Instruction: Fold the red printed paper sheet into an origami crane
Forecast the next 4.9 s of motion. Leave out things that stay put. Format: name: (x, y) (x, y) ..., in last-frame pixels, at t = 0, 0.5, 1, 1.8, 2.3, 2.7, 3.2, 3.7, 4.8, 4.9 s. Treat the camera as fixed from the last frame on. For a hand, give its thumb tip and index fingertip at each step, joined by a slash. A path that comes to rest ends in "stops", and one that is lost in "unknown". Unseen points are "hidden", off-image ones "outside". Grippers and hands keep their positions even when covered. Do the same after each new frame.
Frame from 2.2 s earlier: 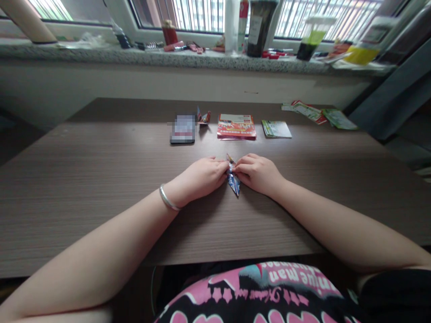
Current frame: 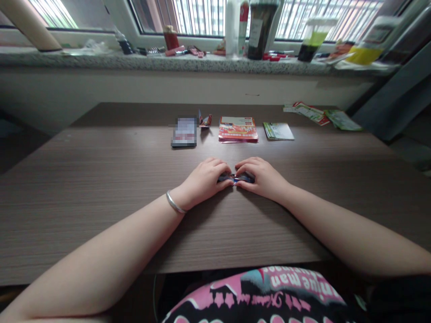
right hand: (237, 184)/(237, 177) (239, 184)/(239, 179) (241, 182)/(239, 176) (242, 175)/(239, 175) (241, 175)/(239, 175) (242, 177)/(241, 177) (242, 181)/(242, 181) (244, 180)/(240, 182) (241, 179)/(239, 180) (240, 178)/(239, 180)

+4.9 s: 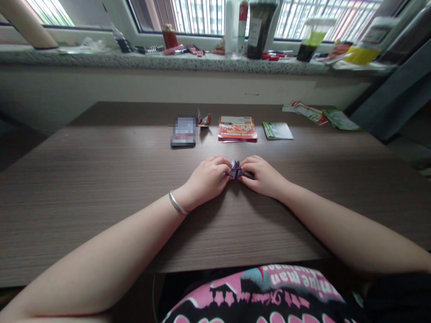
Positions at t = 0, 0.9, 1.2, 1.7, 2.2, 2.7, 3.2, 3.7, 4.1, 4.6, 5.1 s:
left hand: (230, 175)/(231, 178) (232, 175)/(229, 177) (232, 175)/(232, 171) (233, 176)/(232, 176) (233, 177)/(234, 179) (229, 176)/(229, 178) (227, 178)/(228, 178) (231, 179)/(227, 179) (231, 175)/(233, 170) (231, 177)/(235, 167) (234, 178)/(230, 180)

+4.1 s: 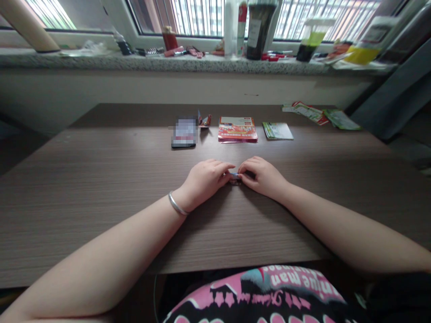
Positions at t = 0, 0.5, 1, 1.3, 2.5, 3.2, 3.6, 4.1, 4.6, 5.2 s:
left hand: (231, 176)/(233, 170) (231, 177)/(236, 167) (234, 179)/(230, 181) (233, 178)/(229, 183) (230, 176)/(230, 178) (232, 181)/(230, 181) (231, 184)/(228, 185) (232, 186)/(228, 186) (232, 182)/(226, 181) (234, 178)/(227, 180)
right hand: (240, 176)/(240, 177) (238, 179)/(239, 176) (239, 180)/(242, 180) (239, 179)/(241, 181) (239, 180)/(238, 180) (239, 178)/(240, 180) (242, 182)/(241, 185) (241, 184)/(241, 183) (242, 180)/(241, 180) (243, 179)/(243, 180)

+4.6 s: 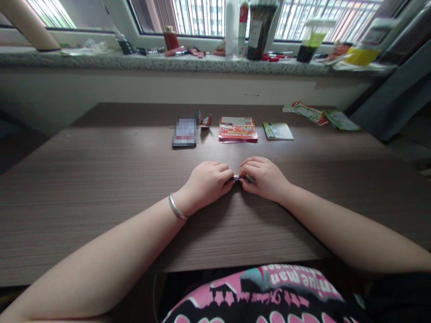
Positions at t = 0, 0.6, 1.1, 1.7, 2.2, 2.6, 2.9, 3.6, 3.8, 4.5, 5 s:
left hand: (233, 181)/(227, 181) (235, 177)/(228, 180) (236, 173)/(232, 171) (235, 168)/(235, 178) (238, 174)/(237, 172) (237, 175)/(237, 177) (239, 178)/(237, 179) (240, 177)/(241, 173) (240, 175)/(240, 174) (240, 173)/(240, 174) (240, 173)/(241, 171)

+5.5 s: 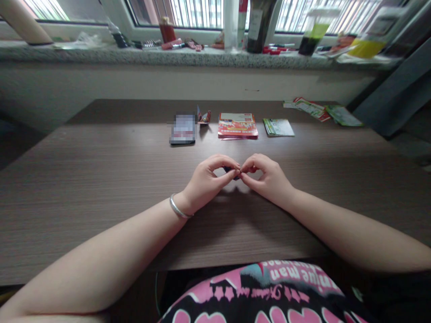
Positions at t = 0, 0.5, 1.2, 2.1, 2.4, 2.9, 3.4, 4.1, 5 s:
blue and white printed origami paper: (235, 174) (233, 177) (238, 168) (234, 165) (234, 164) (234, 165) (238, 165) (239, 168) (240, 174)
left hand: (240, 172)/(240, 172) (239, 169)/(235, 171) (242, 172)/(240, 171) (243, 174)/(238, 172) (242, 174)/(239, 171) (242, 175)/(241, 172) (240, 174)/(237, 161) (239, 170)/(237, 160) (241, 179)/(241, 179)
right hand: (242, 175)/(244, 176) (237, 178)/(240, 178) (240, 168)/(244, 168) (238, 170)/(243, 172) (238, 171)/(243, 172) (238, 172)/(244, 173) (239, 169)/(246, 164) (240, 169)/(241, 168) (244, 169)/(245, 163)

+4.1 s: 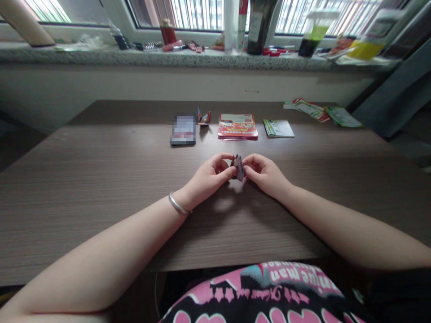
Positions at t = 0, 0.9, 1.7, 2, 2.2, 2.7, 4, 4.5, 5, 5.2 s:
blue and white printed origami paper: (239, 168) (239, 174) (240, 174) (239, 176) (238, 176) (237, 177) (235, 175) stops
left hand: (239, 170)/(237, 160) (241, 179)/(241, 179) (241, 179)/(240, 179) (241, 179)/(238, 180) (241, 181)/(237, 182) (245, 180)/(239, 180) (243, 177)/(238, 179) (243, 172)/(237, 178) stops
right hand: (240, 169)/(241, 168) (244, 169)/(245, 163) (245, 174)/(246, 166) (248, 174)/(246, 171) (250, 174)/(248, 174) (245, 176)/(248, 173) (245, 175)/(244, 176) stops

